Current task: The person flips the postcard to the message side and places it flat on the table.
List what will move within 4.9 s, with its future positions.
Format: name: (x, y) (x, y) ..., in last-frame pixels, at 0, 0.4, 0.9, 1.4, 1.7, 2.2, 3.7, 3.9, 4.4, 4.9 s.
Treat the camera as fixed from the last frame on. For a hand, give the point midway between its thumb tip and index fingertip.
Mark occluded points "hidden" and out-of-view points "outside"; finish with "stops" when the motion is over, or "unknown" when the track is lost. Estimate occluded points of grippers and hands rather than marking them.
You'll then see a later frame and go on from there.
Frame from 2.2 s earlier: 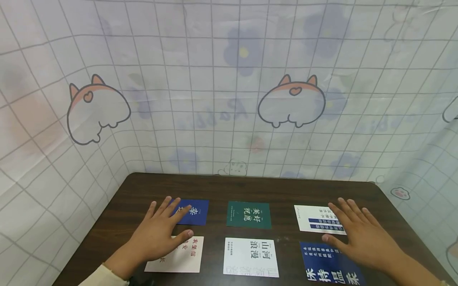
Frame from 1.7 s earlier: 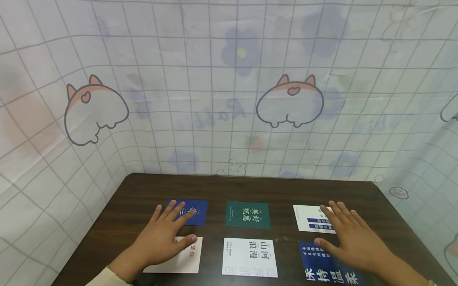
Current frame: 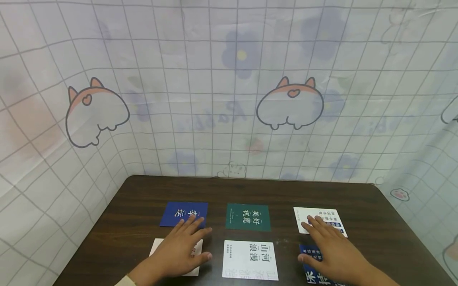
left hand: (212, 237) (215, 240) (217, 242) (219, 243) (221, 244) unknown
right hand: (297, 235) (291, 237) (284, 240) (280, 244) (277, 245) (272, 249) (267, 252) stops

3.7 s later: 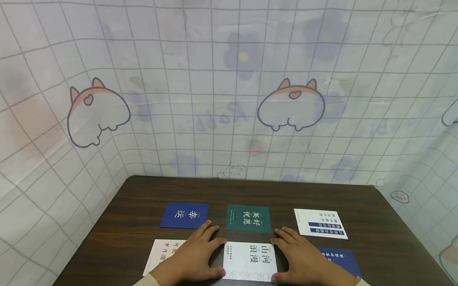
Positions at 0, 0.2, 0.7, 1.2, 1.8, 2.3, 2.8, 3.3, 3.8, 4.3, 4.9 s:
white postcard with dark Chinese characters: (250, 261) (250, 261) (250, 261) (250, 259) (251, 259) (251, 258) (252, 255) (252, 253) stops
left hand: (227, 250) (227, 250) (227, 249) (227, 248) (227, 245) (228, 243) (227, 241) (226, 241) (226, 247) stops
right hand: (267, 254) (267, 255) (267, 255) (268, 254) (270, 251) (272, 246) (273, 244) (275, 245) stops

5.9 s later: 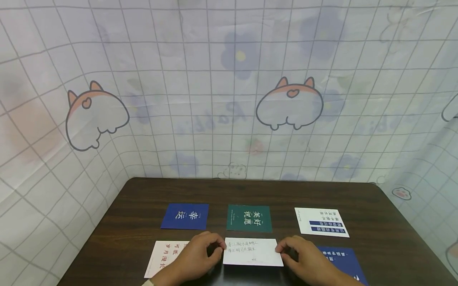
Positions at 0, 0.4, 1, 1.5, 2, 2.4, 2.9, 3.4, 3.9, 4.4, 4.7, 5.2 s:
white postcard with dark Chinese characters: (252, 251) (252, 253) (252, 256) (252, 259) stops
left hand: (224, 246) (227, 247) (229, 249) (229, 252) (229, 254) (229, 253) (228, 252) (228, 253) (228, 254) (225, 250) (219, 248) (210, 247)
right hand: (276, 250) (274, 249) (272, 250) (272, 254) (271, 256) (271, 256) (271, 254) (271, 255) (270, 257) (269, 255) (264, 254) (253, 252)

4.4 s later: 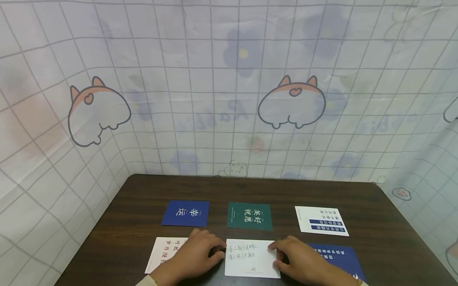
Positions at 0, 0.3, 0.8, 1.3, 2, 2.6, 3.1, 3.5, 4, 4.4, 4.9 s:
left hand: (225, 247) (219, 245) (210, 244) (200, 244) (187, 243) (177, 241) (170, 243) (165, 243) (162, 243) (161, 245) (161, 248)
right hand: (269, 253) (264, 252) (253, 249) (242, 249) (230, 247) (221, 245) (212, 245) (207, 245) (203, 244) (200, 247) (200, 247)

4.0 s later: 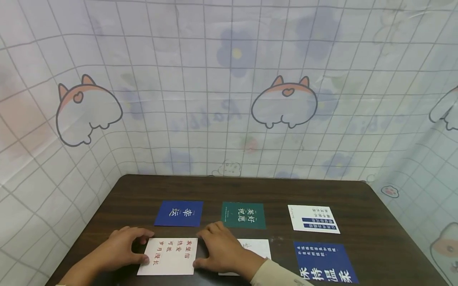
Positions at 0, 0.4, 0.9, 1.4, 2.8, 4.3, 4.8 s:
pale pink postcard with red Chinese characters: (170, 256) (170, 256) (170, 256) (169, 256) (170, 251) (170, 238) (171, 238)
left hand: (155, 244) (154, 246) (154, 249) (154, 249) (153, 236) (152, 235) (148, 237)

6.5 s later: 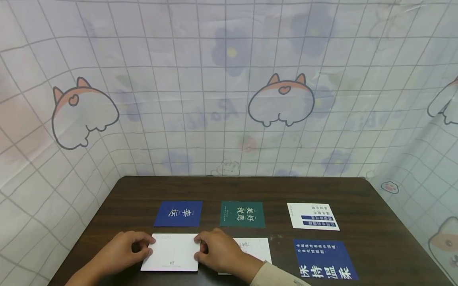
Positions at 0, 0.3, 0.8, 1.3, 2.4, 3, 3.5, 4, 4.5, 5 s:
left hand: (157, 244) (158, 247) (158, 247) (159, 246) (176, 239) (190, 241) (200, 242) (212, 243) (224, 244) (234, 246)
right hand: (196, 245) (197, 247) (197, 247) (196, 248) (200, 247) (211, 245) (223, 243) (234, 244) (247, 244) (262, 245)

